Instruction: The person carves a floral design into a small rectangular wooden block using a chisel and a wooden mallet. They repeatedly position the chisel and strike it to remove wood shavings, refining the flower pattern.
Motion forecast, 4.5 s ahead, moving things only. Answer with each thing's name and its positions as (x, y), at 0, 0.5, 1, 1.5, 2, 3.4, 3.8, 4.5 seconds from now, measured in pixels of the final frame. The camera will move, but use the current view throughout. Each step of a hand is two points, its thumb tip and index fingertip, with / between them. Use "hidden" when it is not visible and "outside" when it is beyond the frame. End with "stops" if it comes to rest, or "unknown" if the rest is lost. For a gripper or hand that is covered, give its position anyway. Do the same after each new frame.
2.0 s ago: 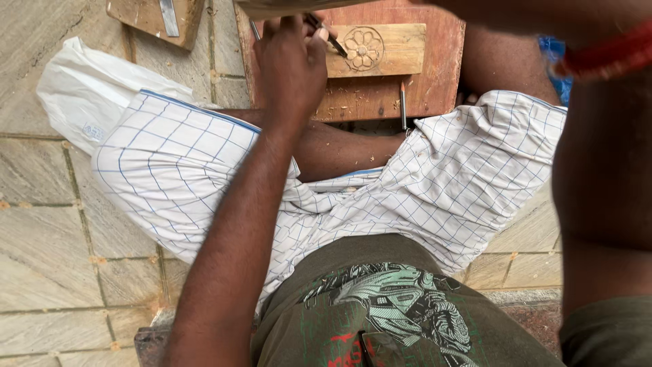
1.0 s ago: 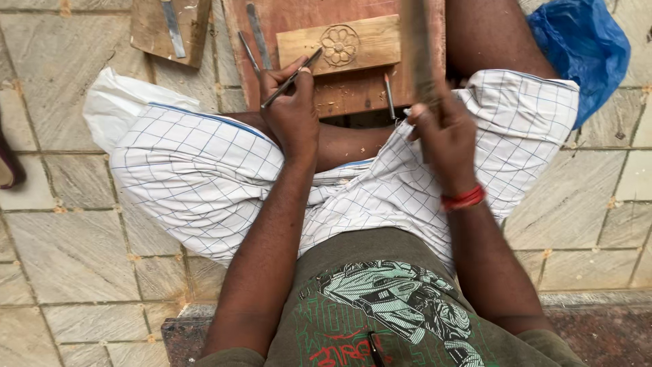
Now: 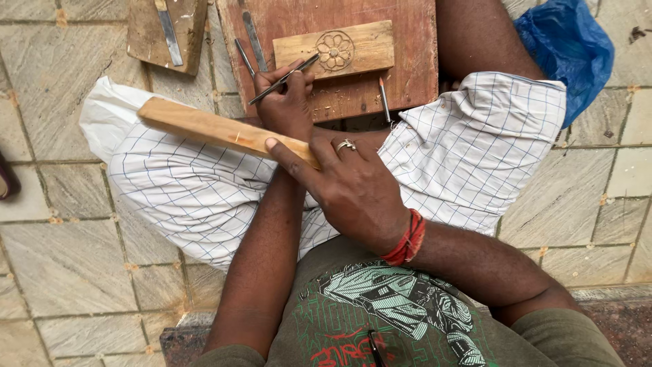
flat wooden mallet stick: (234, 135) (220, 124) (449, 61) (430, 59) (430, 65) (423, 68) (419, 49) (359, 31)
thin dark metal chisel: (284, 80) (283, 71) (196, 19) (208, 39) hidden (218, 52) stops
wider dark steel carving chisel: (246, 60) (246, 60) (246, 60) (246, 60) (246, 60) (316, 32) (320, 35) (335, 34)
left hand: (295, 70)/(286, 73) (291, 66)/(282, 61) (217, 56)/(204, 44) (227, 66)/(216, 65) (231, 51)/(219, 65) (314, 27)/(319, 19) (322, 32)/(328, 30) (319, 47)/(326, 41)
right hand: (317, 162)/(283, 129) (326, 174)/(306, 141) (435, 112)/(438, 88) (415, 110)/(439, 68) (411, 121)/(438, 79) (419, 111)/(425, 80) (410, 107)/(448, 51) (363, 79)/(367, 29)

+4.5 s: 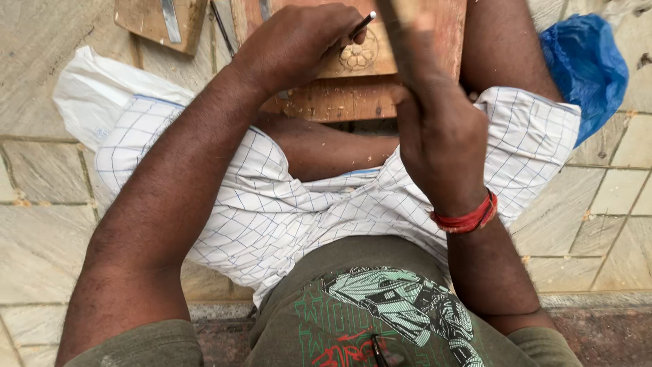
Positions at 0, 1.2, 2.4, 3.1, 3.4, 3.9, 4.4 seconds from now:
flat wooden mallet stick: (405, 36) (479, 50) (378, 22) (492, 55) (482, 51) (448, 47) (392, 19)
wider dark steel carving chisel: (362, 26) (332, 13) hidden (336, 20) (344, 16) (355, 17) (347, 25)
left hand: (343, 40)/(352, 34) (330, 13)/(332, 20) (359, 46)/(351, 28) (338, 35)/(338, 24) (343, 33)/(345, 17) (354, 39)/(354, 29) (351, 46)/(349, 35)
right hand: (399, 88)/(419, 37) (450, 112)/(500, 71) (399, 119)/(419, 74) (467, 100)/(506, 66) (456, 107)/(495, 71) (437, 110)/(487, 65) (423, 89)/(445, 38)

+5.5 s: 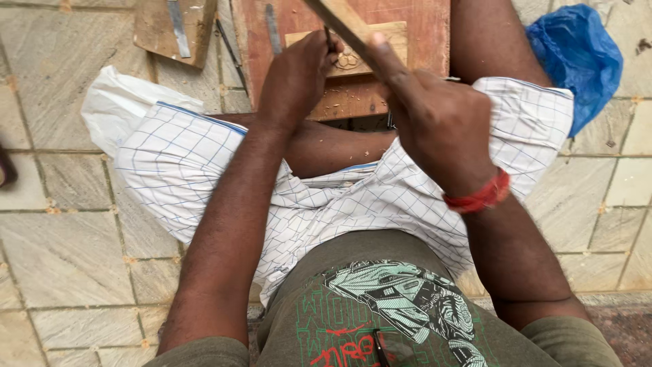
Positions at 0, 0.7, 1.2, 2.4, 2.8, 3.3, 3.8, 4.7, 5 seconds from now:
flat wooden mallet stick: (344, 22) (457, 51) (479, 62) (418, 50) (460, 53) (474, 61) (463, 63) (461, 68) (386, 56)
wider dark steel carving chisel: (328, 37) (315, 26) (340, 31) (358, 44) (337, 42) (332, 29) (332, 31) (354, 36) (350, 42)
left hand: (336, 50)/(332, 35) (321, 33)/(318, 18) (341, 42)/(344, 35) (340, 57)/(350, 40) (333, 48)/(337, 38) (333, 41)/(335, 31) (333, 40)/(336, 31) (338, 56)/(346, 40) (339, 57)/(343, 46)
right hand: (390, 82)/(391, 36) (449, 105)/(485, 62) (468, 116)/(498, 79) (422, 116)/(449, 77) (433, 113)/(465, 78) (459, 115)/(498, 78) (449, 118)/(485, 79) (447, 136)/(491, 94) (408, 122)/(427, 93)

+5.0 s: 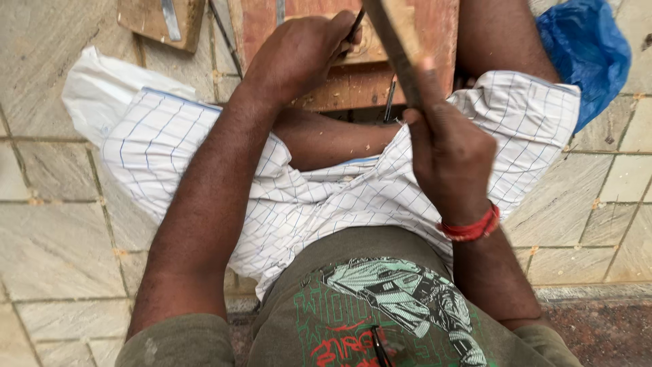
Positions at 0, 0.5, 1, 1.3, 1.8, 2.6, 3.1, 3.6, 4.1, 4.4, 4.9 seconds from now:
flat wooden mallet stick: (395, 43) (437, 46) (473, 46) (456, 46) (455, 40) (434, 36) (501, 43) (493, 46) (480, 50) (504, 55) (372, 21)
wider dark steel carving chisel: (354, 28) (357, 34) (326, 13) (333, 18) (334, 16) (358, 35) (338, 16) (324, 12) (331, 18) (337, 25) (340, 35)
left hand: (342, 44)/(347, 31) (343, 46)/(348, 34) (337, 20)/(329, 12) (343, 29)/(335, 17) (344, 30)/(337, 13) (357, 45)/(353, 32) (345, 37)/(337, 29) (332, 20)/(324, 9) (344, 34)/(339, 19) (348, 38)/(342, 20) (344, 49)/(336, 29)
right hand: (414, 113)/(438, 84) (417, 112)/(450, 77) (452, 106)/(498, 65) (442, 109)/(486, 64) (445, 110)/(499, 64) (427, 111)/(458, 71) (479, 100)/(527, 59) (472, 103)/(507, 68) (464, 108)/(500, 71) (458, 129)/(523, 94) (417, 123)/(434, 87)

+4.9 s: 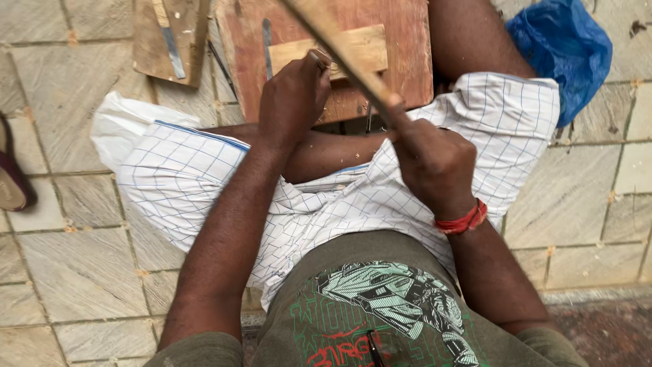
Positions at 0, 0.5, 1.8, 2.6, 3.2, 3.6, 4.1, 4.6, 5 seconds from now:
flat wooden mallet stick: (336, 46) (437, 57) (398, 68) (372, 68) (409, 70) (379, 65) (379, 64) (435, 68) (421, 70)
wider dark steel carving chisel: (319, 59) (298, 41) (327, 53) (322, 46) (327, 43) (329, 47) (332, 57) (317, 44) (321, 39)
left hand: (324, 71)/(314, 54) (308, 57)/(309, 51) (318, 69)/(320, 59) (326, 65)/(322, 60) (329, 68)/(323, 60) (329, 67)/(327, 60) (328, 70)/(327, 61) (320, 53)/(318, 46) (322, 52)/(316, 39)
right hand: (392, 133)/(399, 98) (433, 123)/(459, 85) (390, 135)/(410, 100) (388, 141)/(411, 104) (406, 141)/(440, 102) (390, 133)/(410, 96) (384, 126)/(394, 96) (432, 128)/(464, 88) (422, 130)/(452, 87)

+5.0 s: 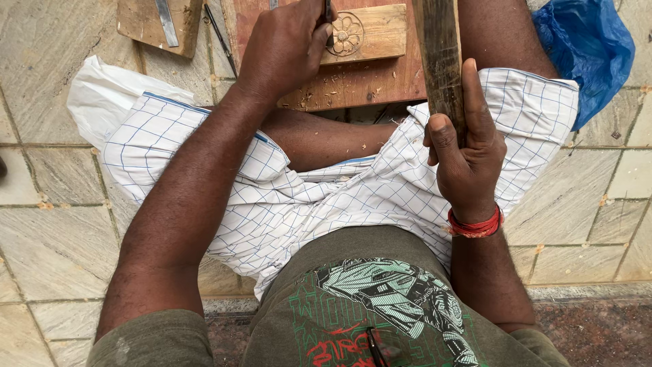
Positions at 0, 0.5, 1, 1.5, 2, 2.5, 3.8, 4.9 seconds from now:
flat wooden mallet stick: (439, 53) (469, 38) (396, 23) (410, 16) (481, 33) (476, 50) (376, 51) (373, 9)
wider dark steel carving chisel: (328, 14) (335, 14) (339, 11) (335, 6) (324, 15) (325, 26) (337, 41) (315, 51)
left hand: (328, 29)/(322, 13) (328, 30)/(327, 10) (323, 29)/(324, 12) (325, 25)/(325, 17) (325, 29)/(318, 20) (324, 36)/(322, 27) (315, 46)/(331, 37) (312, 56)/(313, 43)
right hand: (434, 119)/(471, 74) (439, 83)/(479, 33) (432, 66)/(447, 24) (445, 67)/(494, 15) (458, 78)/(500, 29) (464, 105)/(508, 61) (406, 122)/(425, 92) (406, 138)/(422, 109)

